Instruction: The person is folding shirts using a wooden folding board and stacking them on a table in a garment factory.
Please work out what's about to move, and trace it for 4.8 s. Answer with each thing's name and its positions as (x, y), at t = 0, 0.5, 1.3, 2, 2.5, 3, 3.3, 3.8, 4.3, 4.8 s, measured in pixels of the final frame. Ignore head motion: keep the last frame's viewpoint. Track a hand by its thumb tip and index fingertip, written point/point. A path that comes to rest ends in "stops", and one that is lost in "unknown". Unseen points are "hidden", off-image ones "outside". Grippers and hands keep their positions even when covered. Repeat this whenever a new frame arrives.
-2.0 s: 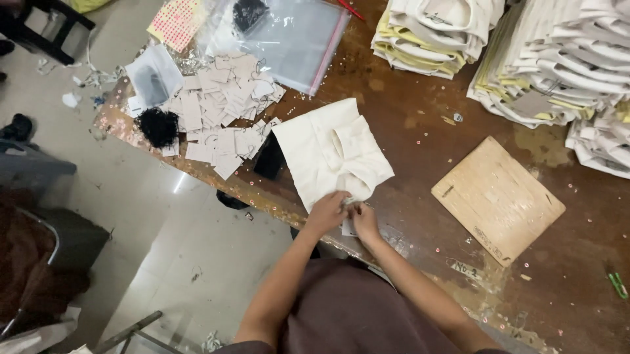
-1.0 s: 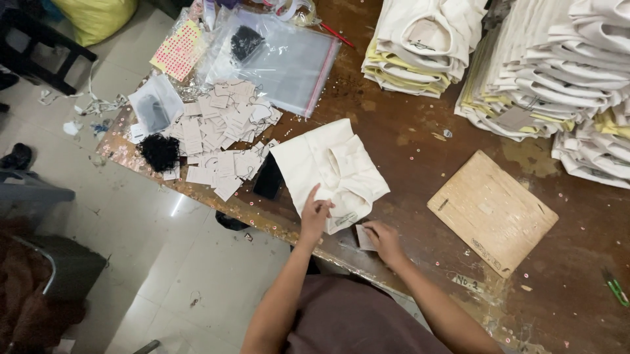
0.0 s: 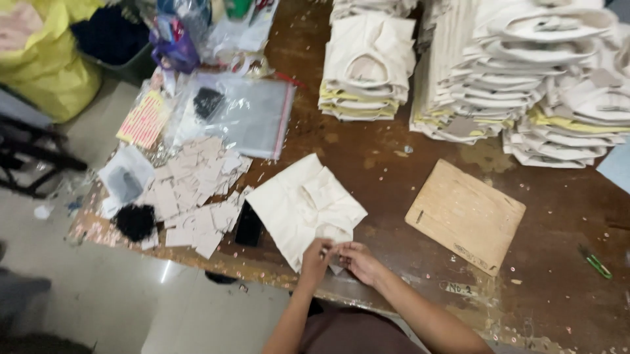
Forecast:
cream collared shirt: (307, 209) (311, 195) (310, 188) outside outside outside outside hidden hidden hidden
paper hang tag with string: (337, 265) (331, 239) (323, 204) outside outside outside outside hidden hidden hidden
left hand: (334, 246)/(332, 238) (313, 237)/(311, 220) (307, 213)/(281, 212) outside outside outside/(485, 0) (437, 170)/(430, 162) outside outside outside
right hand: (336, 247)/(334, 245) (345, 252)/(344, 249) (339, 187)/(352, 184) outside outside outside (528, 181)/(537, 177) outside outside outside

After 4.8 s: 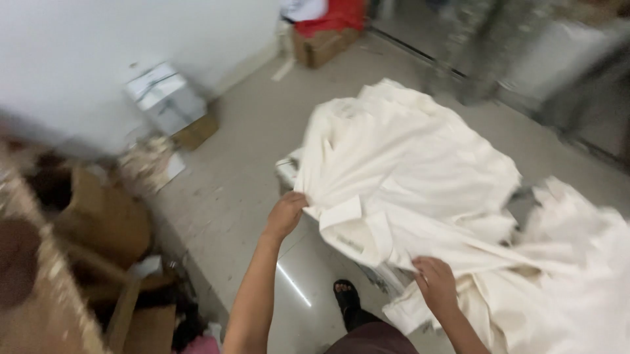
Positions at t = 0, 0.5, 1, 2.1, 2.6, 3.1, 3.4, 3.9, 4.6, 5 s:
cream collared shirt: (404, 177) outside outside outside outside outside outside outside outside outside
left hand: (298, 209)/(310, 207) outside outside outside outside outside outside outside outside outside
right hand: (416, 273)/(414, 266) outside outside outside outside outside outside outside outside outside

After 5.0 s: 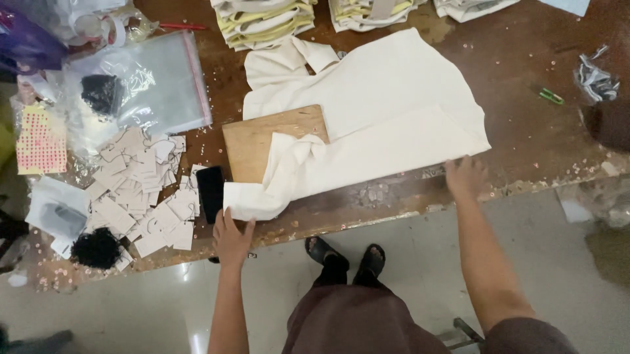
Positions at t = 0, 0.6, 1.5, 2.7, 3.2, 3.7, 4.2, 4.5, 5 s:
cream collared shirt: (359, 123) (364, 115) (370, 110) (374, 141) (369, 137) (369, 135) (375, 138) (363, 158) (350, 140)
left hand: (250, 216)/(227, 206) (260, 200)/(255, 199) (312, 125)/(289, 110) (282, 145)/(281, 141) (290, 159)/(287, 158) (278, 146)/(291, 141) (316, 162)/(304, 149) (353, 145)/(331, 137) (459, 125)/(457, 118)
right hand: (441, 163)/(458, 156) (309, 205)/(308, 182) (321, 79)/(313, 71) (435, 114)/(433, 112) (319, 44)/(318, 41) (304, 89)/(295, 78) (301, 123)/(294, 106) (462, 82)/(472, 71) (459, 86)/(449, 77)

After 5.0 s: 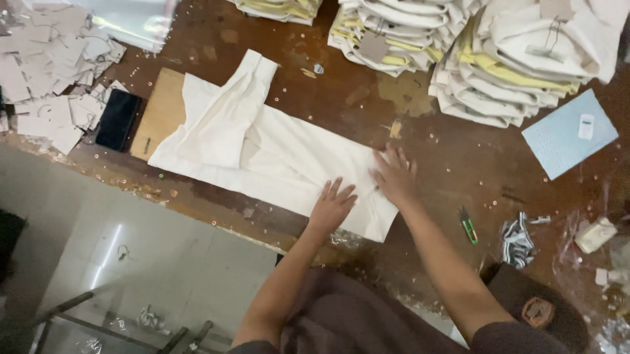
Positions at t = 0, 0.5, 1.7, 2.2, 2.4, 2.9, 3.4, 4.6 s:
cream collared shirt: (281, 152) (270, 155) (242, 141) (240, 155) (237, 160) (232, 151) (232, 150) (219, 114)
wooden folding board: (161, 113) (161, 113) (161, 111) (250, 193) (262, 196) (267, 196) (321, 209) (365, 166)
left hand: (355, 205)/(358, 197) (336, 217)/(343, 210) (135, 154)/(138, 164) (176, 210)/(176, 208) (189, 216)/(192, 212) (189, 205)/(189, 205) (194, 197)/(192, 201) (74, 38)/(55, 22)
right hand: (374, 171)/(376, 157) (358, 150)/(357, 148) (193, 96)/(206, 82) (218, 110)/(219, 98) (225, 148)/(221, 145) (286, 169)/(291, 165) (353, 233)/(350, 233) (137, 113)/(148, 94)

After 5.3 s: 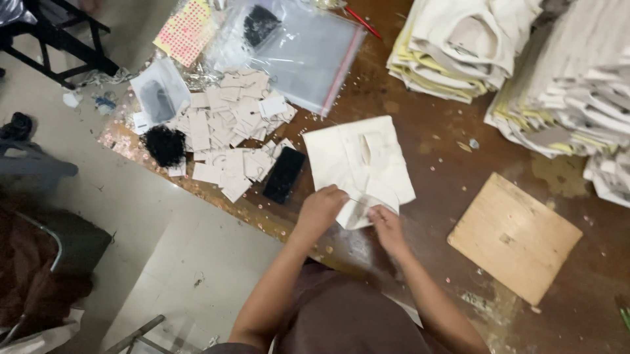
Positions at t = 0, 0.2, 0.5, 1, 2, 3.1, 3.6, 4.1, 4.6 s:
cream collared shirt: (358, 167) (356, 168) (350, 162) (355, 176) stops
paper hang tag with string: (360, 209) (411, 229) (424, 245) (375, 246) (380, 253) (382, 249) (379, 249) (379, 247) hidden
left hand: (347, 202)/(347, 201) (359, 237)/(364, 230) (364, 220)/(366, 211) (376, 234)/(378, 232) (381, 236)/(388, 224) (381, 232)/(390, 220) (379, 232)/(388, 220) (387, 233)/(388, 221) (338, 213)/(320, 206)
right hand: (372, 210)/(368, 211) (421, 224)/(415, 229) (391, 244)/(391, 234) (374, 232)/(372, 231) (384, 237)/(384, 233) (388, 234)/(388, 231) (386, 233)/(385, 231) (386, 236)/(385, 232) (392, 233)/(389, 228)

